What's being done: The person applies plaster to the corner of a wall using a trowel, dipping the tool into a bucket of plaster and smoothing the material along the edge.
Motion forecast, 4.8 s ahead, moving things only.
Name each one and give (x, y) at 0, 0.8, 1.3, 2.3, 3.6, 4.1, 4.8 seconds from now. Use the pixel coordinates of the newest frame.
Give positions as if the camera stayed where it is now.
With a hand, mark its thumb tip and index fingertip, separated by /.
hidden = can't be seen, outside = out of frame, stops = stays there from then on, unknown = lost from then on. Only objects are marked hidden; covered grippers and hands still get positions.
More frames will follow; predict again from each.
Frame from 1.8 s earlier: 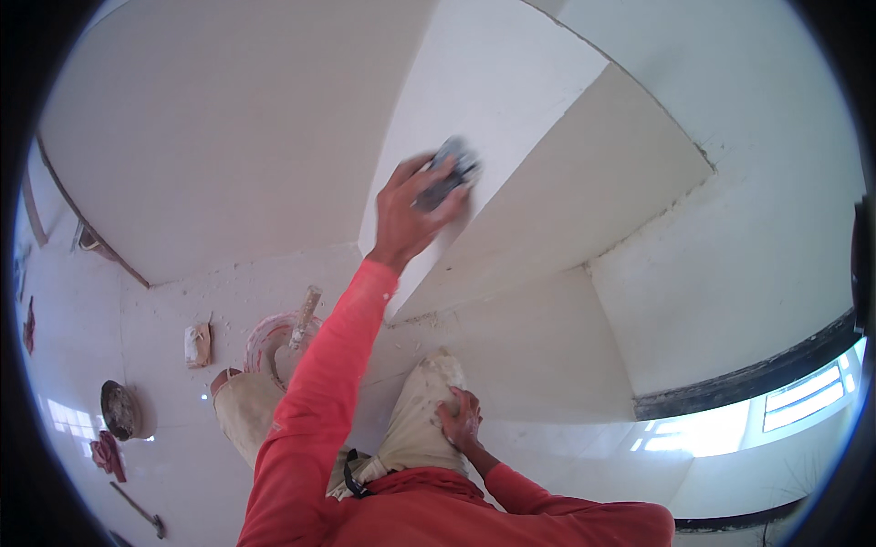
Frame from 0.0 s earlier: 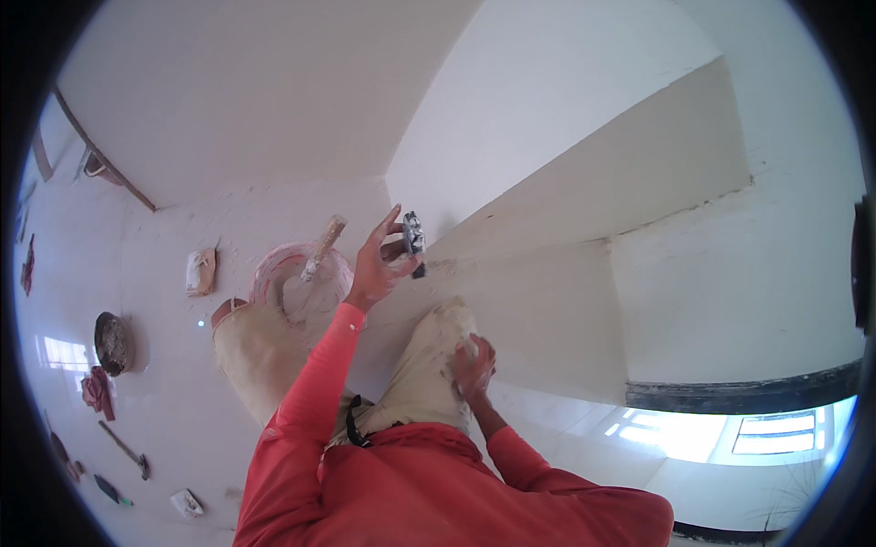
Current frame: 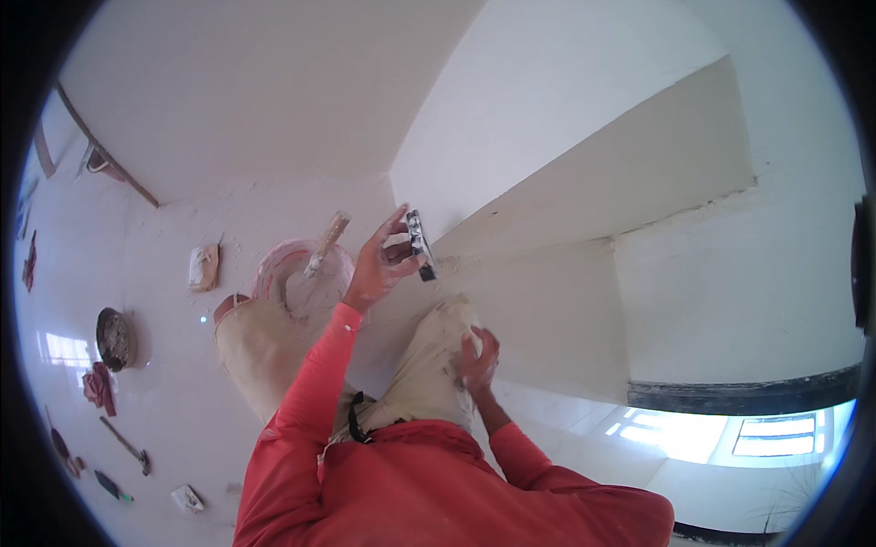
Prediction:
small dark plastering trowel: (420, 245) (313, 300) (322, 313) (562, 218) (468, 246) (466, 239) (474, 211)
left hand: (420, 261)/(404, 213) (271, 375)/(218, 352) (291, 395)/(235, 374) (252, 330)/(205, 318) (250, 336)/(214, 313) stops
right hand: (461, 337)/(472, 327) (319, 298)/(330, 293) (325, 313)/(328, 310) (541, 243)/(579, 212) (465, 260)/(487, 242) (474, 255)/(479, 227) (481, 220)/(485, 216)

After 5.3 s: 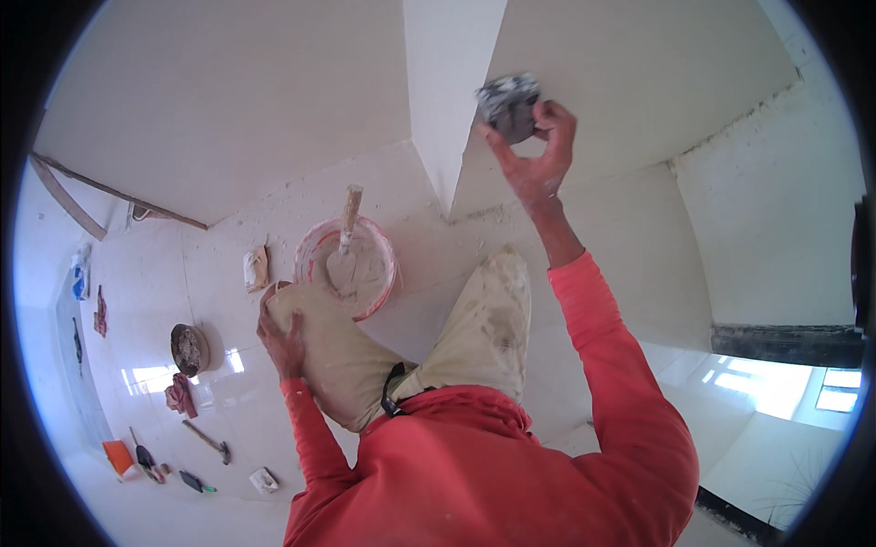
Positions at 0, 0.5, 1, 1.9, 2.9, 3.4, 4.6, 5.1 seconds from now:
small dark plastering trowel: (511, 108) (478, 135) (496, 27) (510, 3) outside outside outside outside
right hand: (491, 129)/(538, 106) (501, 154)/(491, 129) (519, 65)/(526, 26) (544, 51)/outside unknown

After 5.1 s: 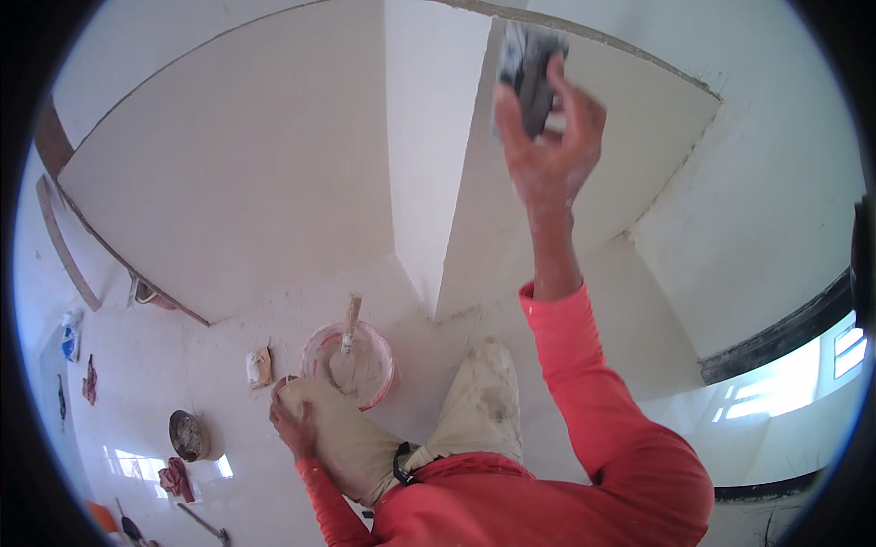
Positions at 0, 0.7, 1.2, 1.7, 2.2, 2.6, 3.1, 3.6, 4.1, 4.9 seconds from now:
small dark plastering trowel: (530, 75) (513, 114) (458, 282) (463, 216) (434, 348) (447, 342) (443, 70) (396, 200) (428, 205) (421, 261)
left hand: (307, 407)/(281, 389) (305, 406)/(280, 389) (305, 401)/(277, 386) (303, 406)/(275, 392) (383, 361)/(384, 342) (428, 342)/(431, 319) (455, 70)/(408, 25) (402, 197)/(384, 177) (436, 225)/(413, 195) (427, 280)/(407, 244)
right hand: (492, 105)/(538, 71) (480, 146)/(529, 109) (446, 289)/(466, 269) (445, 237)/(468, 215) (459, 346)/(430, 343) (470, 343)/(432, 351) (474, 378)/(491, 364) stops

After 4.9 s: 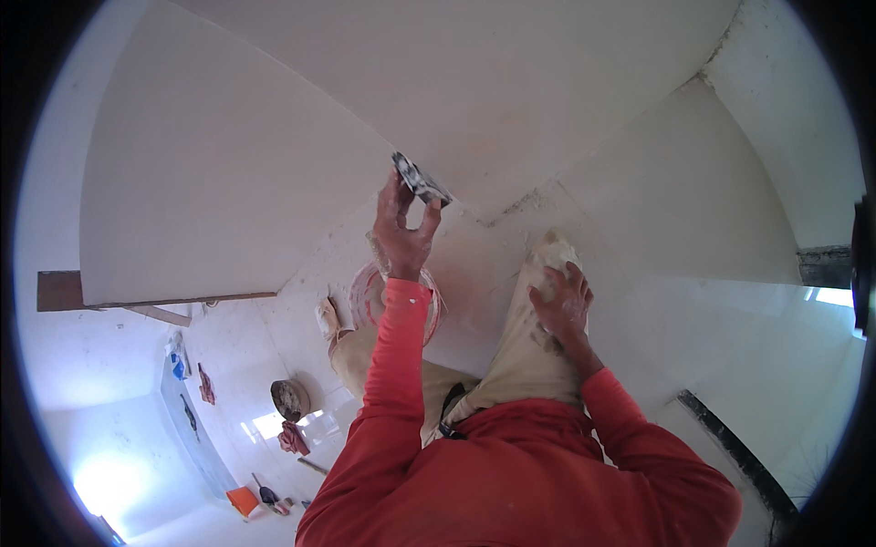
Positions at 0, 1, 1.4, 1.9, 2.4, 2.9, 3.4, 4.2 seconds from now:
small dark plastering trowel: (420, 181) (266, 40) outside (367, 148) (299, 39) (287, 78) (445, 216) (453, 292)
left hand: (436, 200)/(394, 167) (303, 59)/(231, 37) (262, 11)/outside (390, 159)/(353, 138) (352, 64)/(282, 31) (331, 97)/(272, 69) (463, 225)/(437, 194) (400, 331)/(391, 244)
right hand: (534, 293)/(550, 271) (536, 287)/(552, 265) (539, 289)/(554, 266) (544, 286)/(559, 263) (547, 288)/(562, 264) (549, 286)/(563, 263) (544, 284)/(559, 261) (469, 298)/(442, 262)

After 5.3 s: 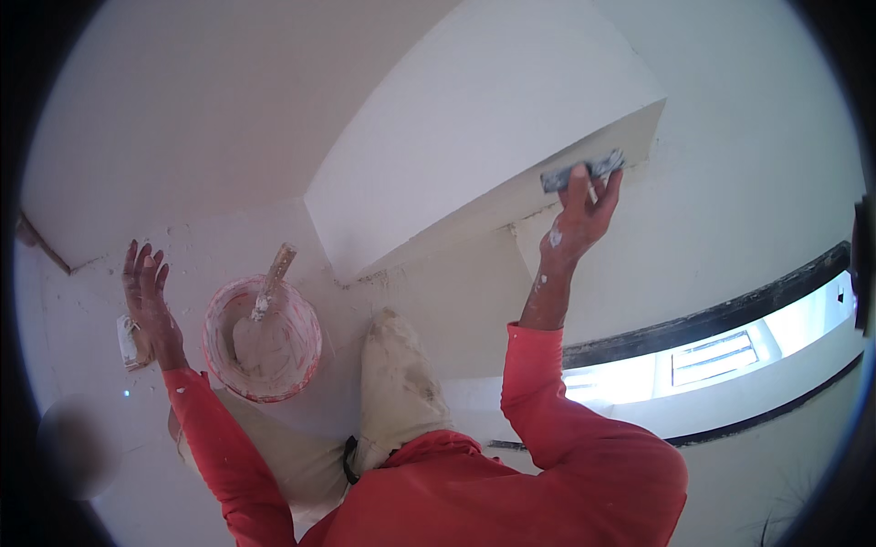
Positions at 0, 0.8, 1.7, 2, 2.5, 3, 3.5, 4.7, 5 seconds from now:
small dark plastering trowel: (582, 171) (496, 196) (430, 259) (418, 240) (419, 252) (423, 259) (265, 368) (422, 262) (414, 249)
left hand: (142, 259)/(133, 243) (144, 262)/(138, 244) (149, 261)/(142, 246) (145, 263)/(137, 248) (143, 265)/(137, 250) (143, 269)/(136, 254) (137, 276)/(128, 258) (132, 287)/(123, 264) (129, 296)/(121, 271)
right hand: (578, 171)/(610, 172) (483, 204)/(517, 194) (425, 257)/(443, 256) (403, 249)/(435, 240) (402, 261)/(437, 247) (410, 273)/(434, 253) (273, 376)/(266, 369) (425, 274)/(436, 252) (423, 261)/(424, 241)

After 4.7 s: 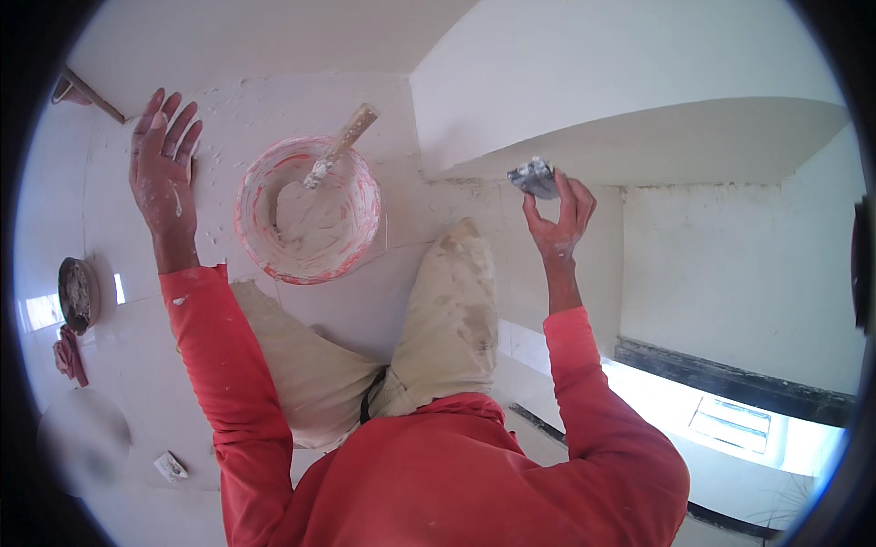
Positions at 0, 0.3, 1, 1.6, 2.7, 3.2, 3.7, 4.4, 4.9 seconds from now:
small dark plastering trowel: (535, 179) (530, 163) (523, 158) (614, 148) (521, 153) (633, 135) (491, 179) (647, 138) (523, 157)
left hand: (157, 116)/(161, 96) (152, 127)/(158, 104) (164, 119)/(166, 98) (167, 117)/(169, 97) (175, 117)/(176, 96) (179, 113)/(180, 93) (183, 112)/(184, 91) (178, 109)/(175, 90) (171, 200)/(154, 185)
right hand: (534, 195)/(557, 173) (535, 181)/(546, 156) (529, 175)/(535, 152) (590, 157)/(624, 159) (526, 174)/(532, 150) (606, 150)/(642, 142) (501, 190)/(504, 169) (621, 147)/(663, 147) (527, 178)/(535, 149)

